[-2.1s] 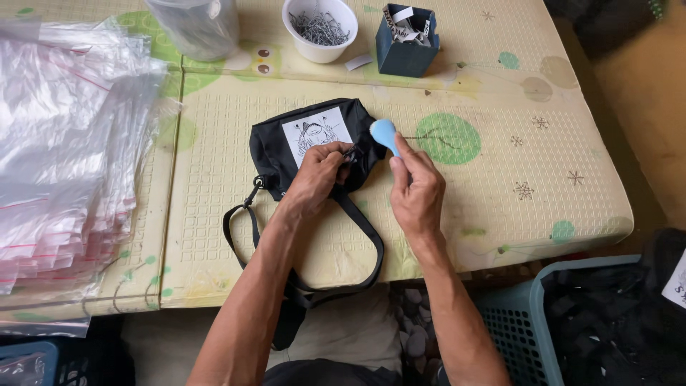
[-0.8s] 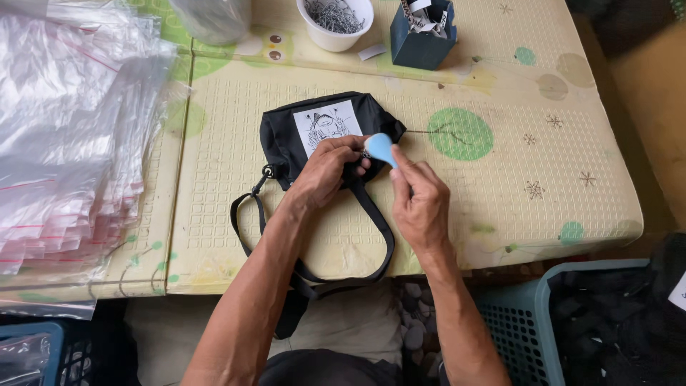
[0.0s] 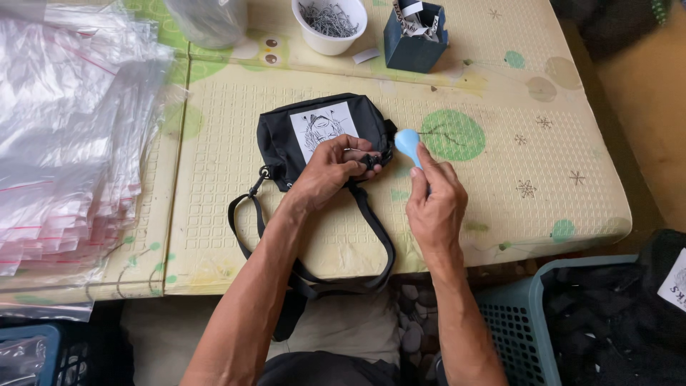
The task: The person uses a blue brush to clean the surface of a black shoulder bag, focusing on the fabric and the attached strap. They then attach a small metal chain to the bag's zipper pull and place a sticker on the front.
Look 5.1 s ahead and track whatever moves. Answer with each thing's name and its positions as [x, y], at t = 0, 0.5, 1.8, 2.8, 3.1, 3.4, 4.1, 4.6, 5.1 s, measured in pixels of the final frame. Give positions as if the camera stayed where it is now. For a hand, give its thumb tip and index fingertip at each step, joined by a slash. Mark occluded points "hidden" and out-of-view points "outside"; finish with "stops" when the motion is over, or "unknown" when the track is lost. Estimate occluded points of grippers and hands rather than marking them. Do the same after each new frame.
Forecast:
light blue brush: [418, 161] [398, 194] [429, 173] [459, 165] [440, 154] [431, 165] [441, 162] [429, 188] [411, 185]
left hand: [367, 168]/[372, 149] [364, 169]/[374, 148] [378, 171]/[378, 153] [410, 194]/[419, 166] [413, 194]/[417, 168] [410, 196]/[416, 170] [399, 190]/[416, 171] [381, 160]/[381, 161] [352, 176]/[353, 170]
right hand: [416, 170]/[416, 145] [395, 199]/[388, 180] [427, 178]/[421, 168] [454, 166]/[449, 150] [436, 155]/[429, 142] [428, 165]/[421, 154] [438, 167]/[433, 149] [427, 193]/[424, 175] [410, 192]/[408, 174]

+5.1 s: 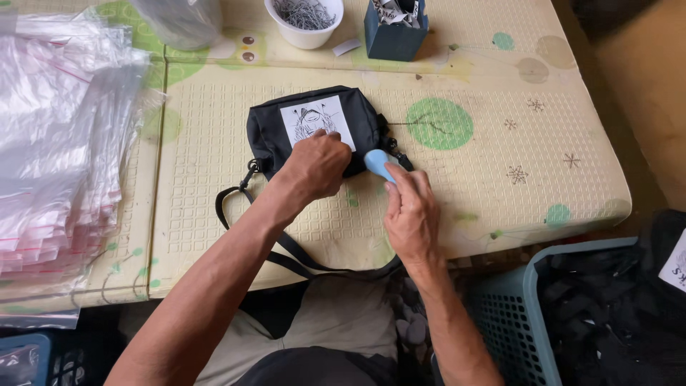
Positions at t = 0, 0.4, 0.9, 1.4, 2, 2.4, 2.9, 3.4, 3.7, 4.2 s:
light blue brush: [390, 177] [374, 184] [397, 165] [366, 180] [363, 173] [365, 167] [327, 188] [381, 174] [330, 196] [393, 158]
left hand: [334, 172]/[335, 165] [326, 149]/[323, 143] [332, 139]/[329, 145] [331, 141]/[330, 147] [333, 147]/[333, 151] [333, 146]/[332, 154] [329, 136]/[325, 146] [330, 139]/[324, 150] [333, 140]/[326, 151] [337, 147]/[331, 151]
right hand: [390, 184]/[386, 166] [376, 188]/[368, 173] [401, 169]/[396, 153] [373, 188]/[365, 172] [372, 165]/[375, 160] [372, 160]/[375, 149] [334, 185]/[334, 171] [387, 176]/[374, 171] [334, 198]/[334, 197] [394, 161]/[397, 158]

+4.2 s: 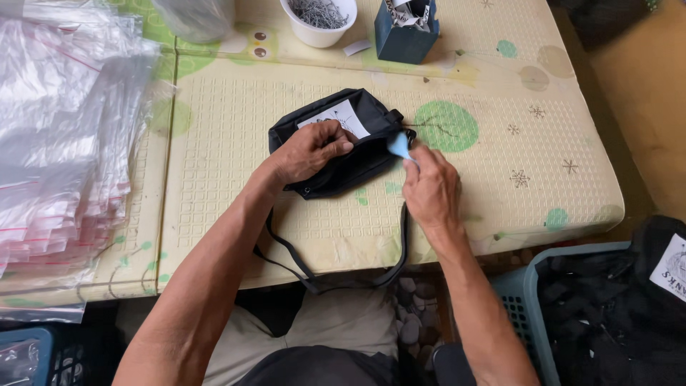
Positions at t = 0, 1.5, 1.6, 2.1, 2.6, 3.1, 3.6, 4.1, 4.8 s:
light blue brush: [411, 160] [427, 157] [414, 182] [474, 161] [459, 169] stops
left hand: [353, 146]/[345, 150] [352, 147]/[345, 154] [354, 146]/[345, 153] [355, 154]/[347, 152] [350, 179]/[337, 167] [338, 205]/[331, 173] [334, 214]/[329, 212] [305, 238]/[302, 208] [301, 211]/[300, 206]
right hand: [407, 162]/[410, 160] [428, 166]/[418, 152] [410, 185]/[398, 175] [469, 163]/[469, 155] [402, 193]/[403, 188] [430, 194]/[437, 182] [485, 166]/[483, 145] [517, 129]/[513, 128] [479, 165]/[480, 158]

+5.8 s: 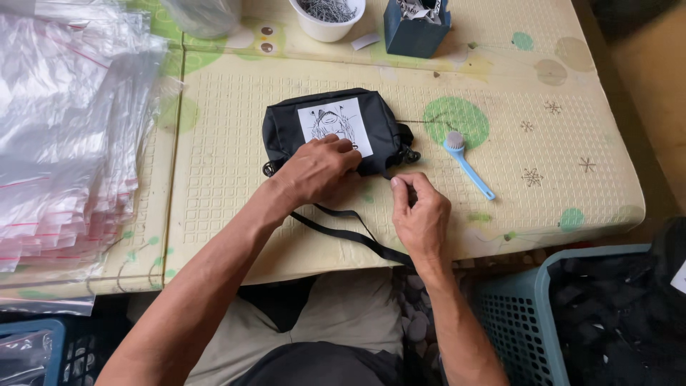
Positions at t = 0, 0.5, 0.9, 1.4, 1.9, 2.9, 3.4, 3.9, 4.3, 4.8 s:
left hand: [355, 175]/[348, 169] [357, 163]/[351, 159] [354, 170]/[352, 152] [350, 162]/[352, 143] [356, 159]/[353, 152] [362, 165]/[352, 161] [364, 166]/[355, 163] [363, 162]/[354, 159] [360, 168]/[354, 160] [356, 177]/[362, 159]
right hand: [400, 179]/[396, 183] [401, 184]/[397, 187] [401, 180]/[410, 177] [370, 162]/[379, 166] [385, 162]/[392, 165] [392, 187]/[394, 189] [402, 142]/[414, 121] [385, 177]/[390, 180] [405, 144]/[412, 142] [382, 171]/[407, 162]

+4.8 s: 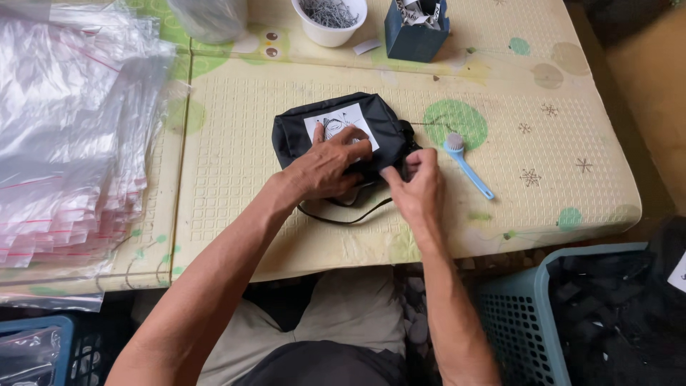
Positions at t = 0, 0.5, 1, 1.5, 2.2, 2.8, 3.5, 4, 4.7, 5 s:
left hand: [360, 178]/[365, 160] [359, 178]/[366, 164] [356, 184]/[366, 162] [316, 193]/[316, 173] [310, 191]/[316, 176] [311, 188]/[311, 168] [283, 183]/[299, 179] [277, 183]/[301, 178] [274, 181]/[301, 175] [279, 180]/[301, 177]
right hand: [385, 172]/[410, 163] [410, 166]/[406, 160] [405, 156]/[407, 154] [411, 151]/[408, 146] [393, 165]/[409, 160] [401, 153]/[399, 156] [297, 187]/[300, 189] [295, 187]/[306, 186] [298, 190]/[296, 191] [299, 186]/[303, 186]

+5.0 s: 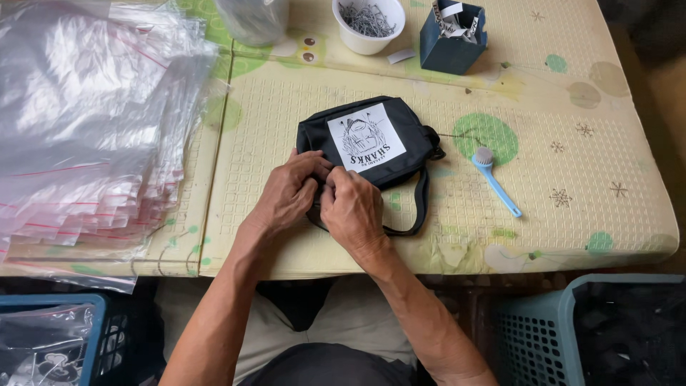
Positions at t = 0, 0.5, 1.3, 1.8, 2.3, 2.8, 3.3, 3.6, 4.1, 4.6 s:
left hand: [309, 182]/[330, 180] [319, 181]/[329, 177] [374, 173]/[367, 160] [399, 180]/[402, 173] [397, 180]/[403, 169] [399, 183]/[402, 171] [394, 186]/[399, 172] [394, 185]/[399, 171] [409, 177]/[408, 176] [403, 175]/[415, 152]
right hand: [327, 190]/[331, 190] [350, 200]/[356, 196] [412, 201]/[433, 199] [427, 174]/[431, 171] [424, 188]/[421, 175] [419, 191]/[420, 178] [410, 186]/[417, 178] [426, 177]/[432, 175] [414, 162]/[435, 138] [420, 141]/[431, 137]

